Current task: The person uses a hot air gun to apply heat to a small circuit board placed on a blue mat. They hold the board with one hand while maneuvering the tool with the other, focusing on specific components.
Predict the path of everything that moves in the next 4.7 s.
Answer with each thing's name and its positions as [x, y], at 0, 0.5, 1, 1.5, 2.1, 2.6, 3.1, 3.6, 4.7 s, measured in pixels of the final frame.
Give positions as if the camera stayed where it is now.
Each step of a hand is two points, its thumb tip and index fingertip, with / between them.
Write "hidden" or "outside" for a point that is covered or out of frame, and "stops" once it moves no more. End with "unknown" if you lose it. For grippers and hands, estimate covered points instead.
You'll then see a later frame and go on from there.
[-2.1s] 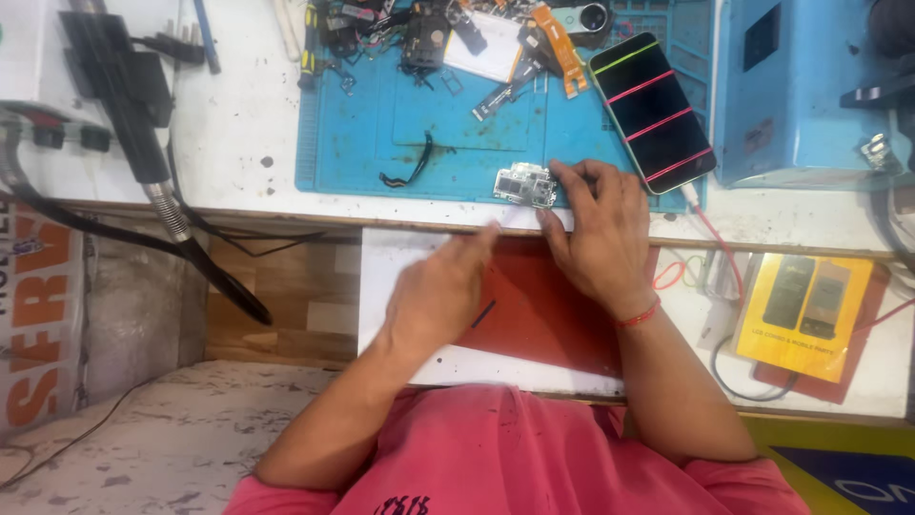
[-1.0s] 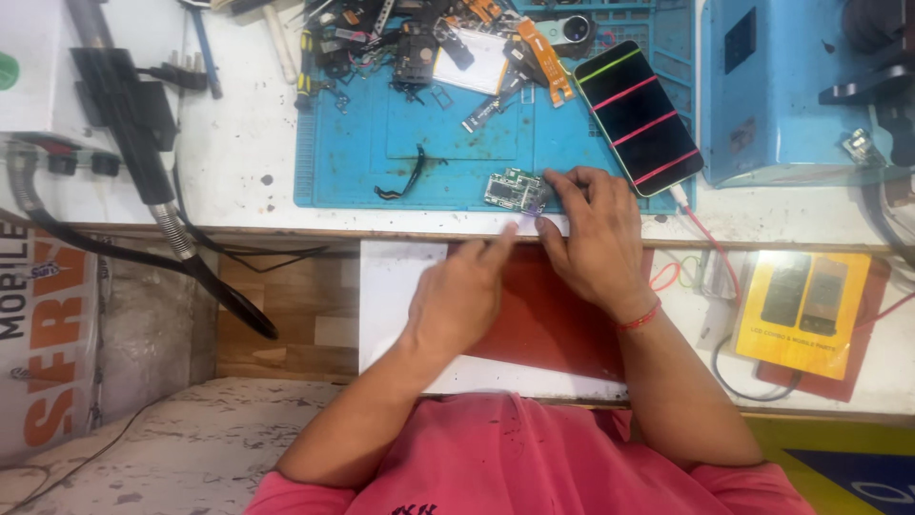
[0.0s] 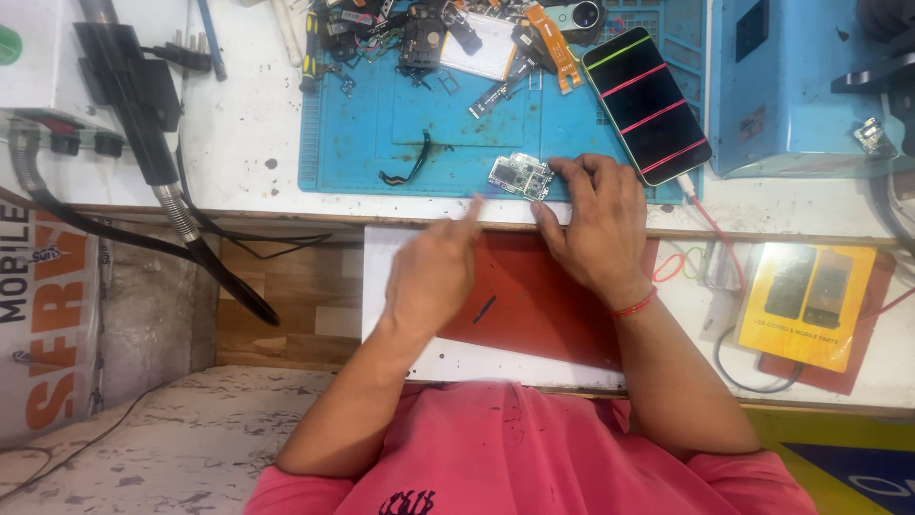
small green and silver circuit board: [522, 176] [524, 160] [533, 174] [536, 173] [530, 175] [540, 171] [539, 177] [541, 165] [541, 165]
purple toothbrush: [472, 212] [530, 235] [621, 231] [585, 202] [567, 226] [562, 215] [571, 204] [557, 194] [588, 194]
left hand: [470, 237]/[481, 197] [506, 249]/[531, 251] [511, 194]/[500, 151] [525, 201]/[510, 158] [530, 198]/[497, 162] [521, 206]/[504, 163] [519, 208]/[507, 135] [520, 199]/[506, 136] [527, 198]/[509, 164]
right hand: [534, 202]/[554, 155] [520, 252]/[496, 231] [618, 242]/[623, 187] [562, 240]/[555, 185] [563, 240]/[547, 185] [567, 237]/[540, 185] [574, 232]/[542, 181] [565, 219]/[532, 171] [586, 212]/[596, 169]

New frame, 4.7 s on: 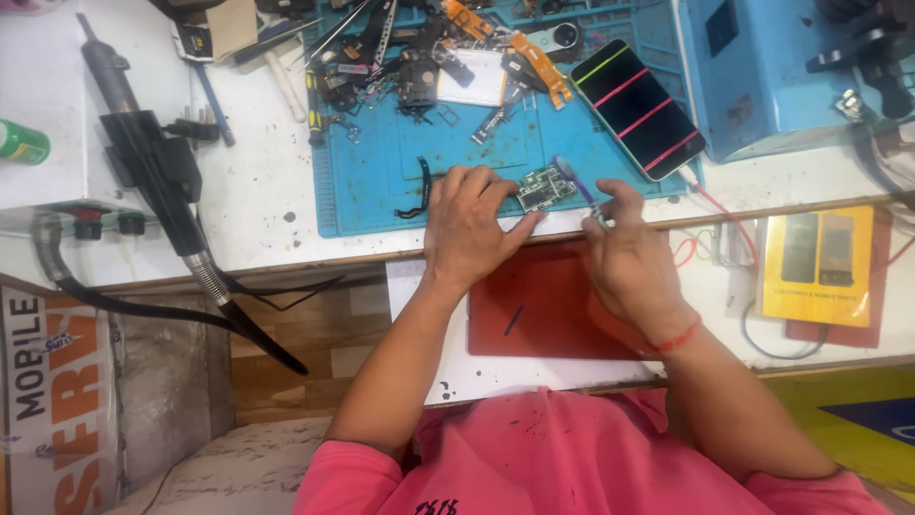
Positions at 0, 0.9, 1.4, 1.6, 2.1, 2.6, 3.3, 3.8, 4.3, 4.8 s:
purple toothbrush: [593, 207] [588, 214] [563, 211] [585, 213] [589, 210] [583, 231] [577, 232] [597, 210] [601, 230] [582, 219]
right hand: [595, 225]/[597, 184] [599, 231]/[567, 190] [582, 239]/[543, 198] [591, 236]/[554, 193] [600, 234]/[571, 190] [595, 247]/[569, 202] [595, 246]/[567, 200] [602, 228]/[576, 187] [608, 254]/[583, 213] [595, 250]/[560, 208]

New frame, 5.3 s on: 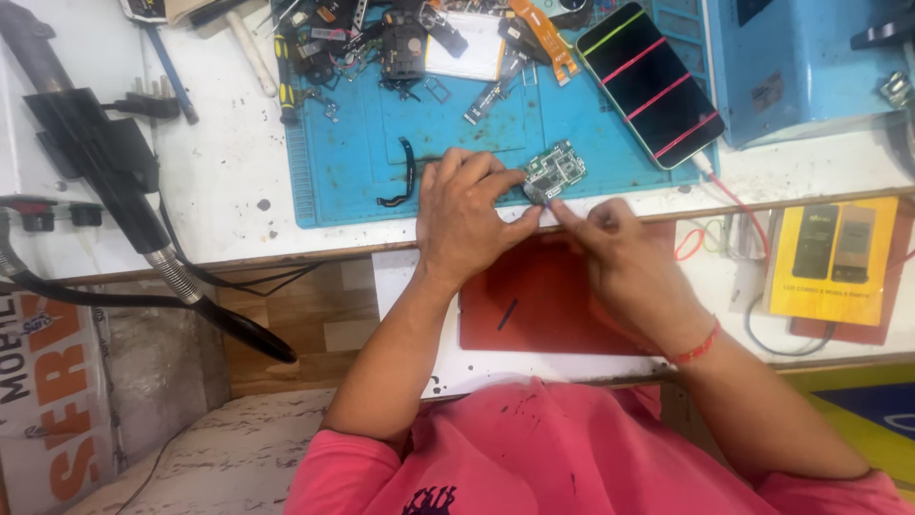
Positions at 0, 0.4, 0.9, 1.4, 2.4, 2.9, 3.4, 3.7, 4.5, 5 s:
purple toothbrush: [575, 225] [571, 228] [582, 211] [590, 199] [585, 211] [582, 209] [576, 211] [578, 204] [597, 182] [595, 186]
right hand: [595, 241]/[560, 196] [595, 243]/[558, 197] [602, 234]/[566, 189] [601, 239]/[567, 192] [597, 237]/[556, 193] [602, 236]/[561, 191] [589, 230]/[554, 179] [593, 221]/[554, 170] [600, 219]/[569, 170] [604, 223]/[573, 174]

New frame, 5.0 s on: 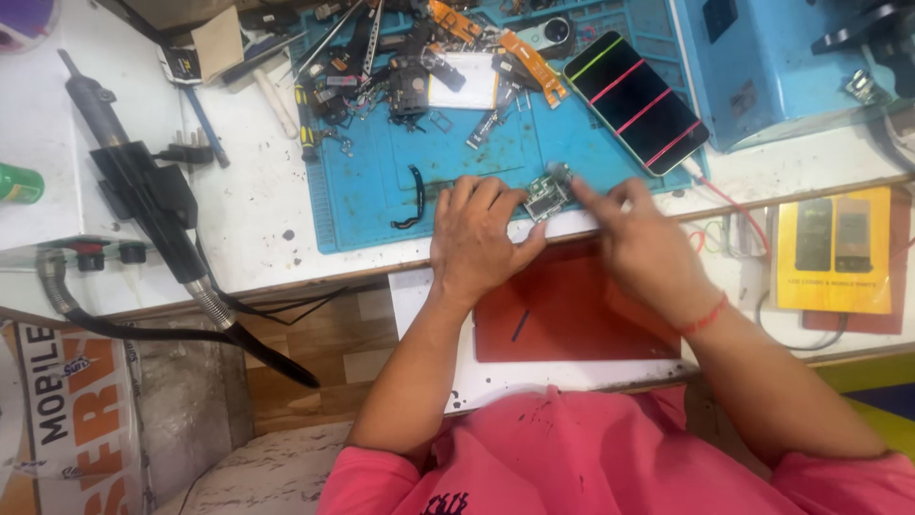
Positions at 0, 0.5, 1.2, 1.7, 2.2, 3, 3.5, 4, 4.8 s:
purple toothbrush: [593, 203] [587, 224] [572, 240] [575, 240] [575, 239] [572, 234] [562, 233] [597, 219] [567, 235]
right hand: [605, 237]/[571, 194] [597, 248]/[566, 203] [589, 255]/[556, 214] [596, 254]/[559, 210] [596, 255]/[560, 214] [595, 262]/[555, 214] [586, 261]/[543, 220] [604, 251]/[571, 206] [590, 249]/[560, 202]

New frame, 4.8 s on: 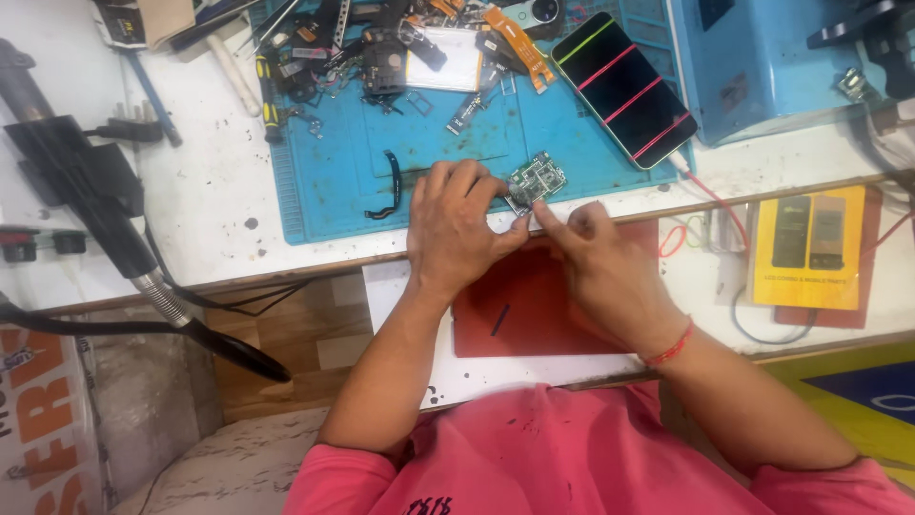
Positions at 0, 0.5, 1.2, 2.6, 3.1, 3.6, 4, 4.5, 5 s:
purple toothbrush: [553, 227] [559, 222] [573, 215] [584, 208] [575, 215] [561, 232] [577, 214] [575, 220] [561, 233]
right hand: [577, 241]/[547, 192] [575, 246]/[542, 194] [583, 245]/[554, 198] [591, 246]/[560, 201] [593, 250]/[551, 204] [581, 252]/[544, 210] [584, 251]/[552, 205] [588, 258]/[552, 211] [583, 252]/[545, 211]

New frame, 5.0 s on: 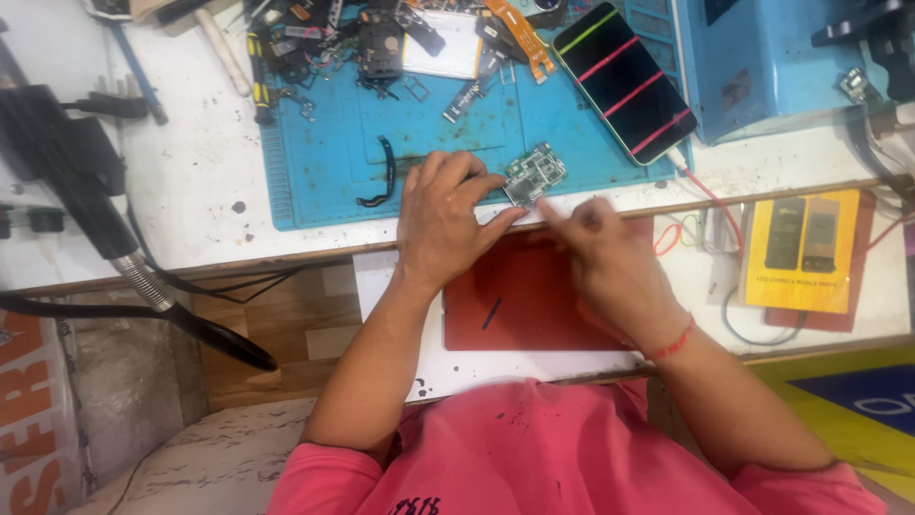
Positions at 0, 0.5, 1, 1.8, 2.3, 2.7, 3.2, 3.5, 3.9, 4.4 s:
purple toothbrush: [558, 225] [554, 228] [552, 215] [550, 204] [556, 216] [576, 207] [591, 208] [565, 220] [589, 195] [582, 187]
right hand: [580, 244]/[542, 202] [572, 245]/[538, 198] [565, 239]/[536, 194] [572, 214]/[532, 176] [569, 235]/[539, 192] [580, 242]/[545, 193] [600, 247]/[565, 197] [591, 235]/[556, 189] [598, 224]/[565, 180] [596, 219]/[556, 181]

